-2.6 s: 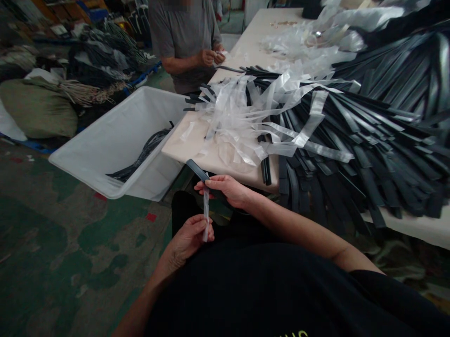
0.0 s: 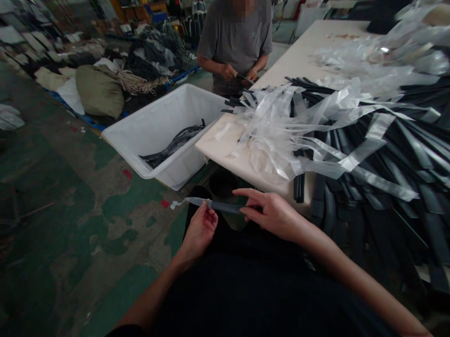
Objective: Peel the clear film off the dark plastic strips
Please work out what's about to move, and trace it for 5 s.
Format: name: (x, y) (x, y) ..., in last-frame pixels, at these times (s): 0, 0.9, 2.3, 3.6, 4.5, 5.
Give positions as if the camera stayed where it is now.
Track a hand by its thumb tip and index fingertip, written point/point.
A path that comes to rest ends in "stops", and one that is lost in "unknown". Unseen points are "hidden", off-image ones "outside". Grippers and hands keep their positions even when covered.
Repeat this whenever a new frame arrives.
dark plastic strip: (226, 207) (220, 208) (204, 256) (202, 244) (182, 95) hidden
clear plastic film sleeve: (199, 201) (208, 207) (189, 245) (195, 253) (168, 95) hidden
left hand: (210, 204)/(210, 203) (226, 206)/(225, 208) (149, 190)/(153, 185) (179, 192)/(185, 192) (122, 131)/(128, 133) (264, 209)/(262, 209)
right hand: (237, 209)/(227, 192) (239, 207)/(228, 195) (254, 207)/(244, 217) (238, 156)/(226, 159) (284, 53)/(280, 48) (328, 202)/(316, 196)

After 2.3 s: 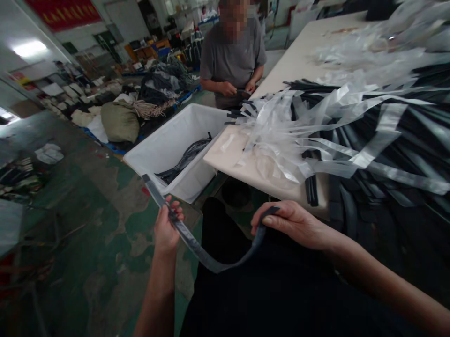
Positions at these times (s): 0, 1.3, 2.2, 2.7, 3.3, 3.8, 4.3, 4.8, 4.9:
dark plastic strip: (219, 268) (216, 256) (187, 118) hidden hidden hidden hidden hidden hidden
clear plastic film sleeve: (204, 257) (210, 265) (175, 120) hidden hidden hidden hidden hidden hidden
dark plastic strip: hidden hidden hidden hidden (349, 193) (385, 233) outside (277, 215) (271, 214)
left hand: (164, 206)/(168, 201) (190, 206)/(197, 205) (139, 156)/(144, 157) (276, 216)/(275, 216) (307, 225)/(302, 223) (324, 224)/(320, 223) (379, 262)/(373, 244) (262, 200)/(265, 202) (247, 179)/(248, 181)
right hand: (260, 216)/(253, 226) (238, 169)/(229, 173) (269, 73)/(265, 69) (342, 204)/(328, 198) (354, 209)/(338, 209) unknown

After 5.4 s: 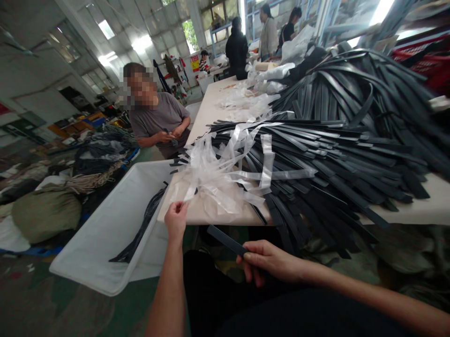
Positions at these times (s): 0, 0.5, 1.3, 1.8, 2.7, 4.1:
dark plastic strip: (229, 242) (220, 213) (199, 207) (205, 206) (229, 231) (214, 232)
clear plastic film sleeve: (190, 192) (193, 207) (210, 228) (208, 229) (214, 219) (194, 211)
left hand: (187, 203)/(185, 204) (191, 212)/(189, 223) (214, 234)/(218, 234) (212, 228)/(211, 231) (211, 215)/(212, 218) (218, 240)/(220, 236)
right hand: (242, 255)/(239, 265) (227, 228)/(224, 236) (206, 221)/(200, 225) (215, 221)/(208, 224) (240, 241)/(255, 253) (227, 248)/(233, 265)

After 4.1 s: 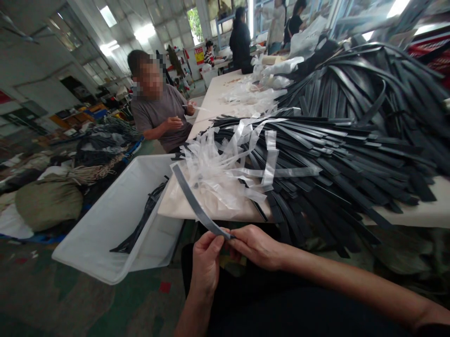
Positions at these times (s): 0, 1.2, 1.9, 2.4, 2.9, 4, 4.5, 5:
dark plastic strip: (214, 227) (203, 275) (211, 279) (197, 287) outside (179, 243) (196, 322) (83, 240)
clear plastic film sleeve: (195, 206) (183, 290) (193, 284) (183, 292) outside hidden (171, 328) (60, 253)
left hand: (218, 235)/(220, 232) (199, 281)/(199, 281) (189, 284)/(187, 287) (179, 281)/(189, 276) (90, 316)/(92, 307) unknown
right hand: (227, 243)/(232, 260) (205, 277)/(194, 270) (215, 285)/(204, 295) (191, 288)/(192, 296) (196, 289)/(200, 298) (170, 232)/(170, 243) (200, 213)/(195, 221) (159, 140)/(154, 137)

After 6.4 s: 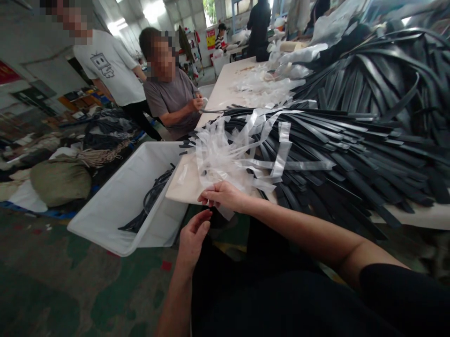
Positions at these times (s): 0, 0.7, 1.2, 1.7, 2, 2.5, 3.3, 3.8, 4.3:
clear plastic film sleeve: (210, 195) (215, 200) (218, 204) (217, 205) (219, 202) (214, 201) (213, 205) (210, 202) (229, 205)
dark plastic strip: hidden hidden (310, 110) (421, 112) (411, 156) (319, 173) (318, 185) (320, 179) (323, 243)
right hand: (202, 195)/(200, 201) (268, 150)/(261, 148) (310, 121)/(313, 123) (440, 119)/(419, 140) (374, 219)/(355, 221) (253, 198)/(248, 197) (249, 203)/(245, 202) (266, 228)/(254, 215) (274, 243)/(280, 257)

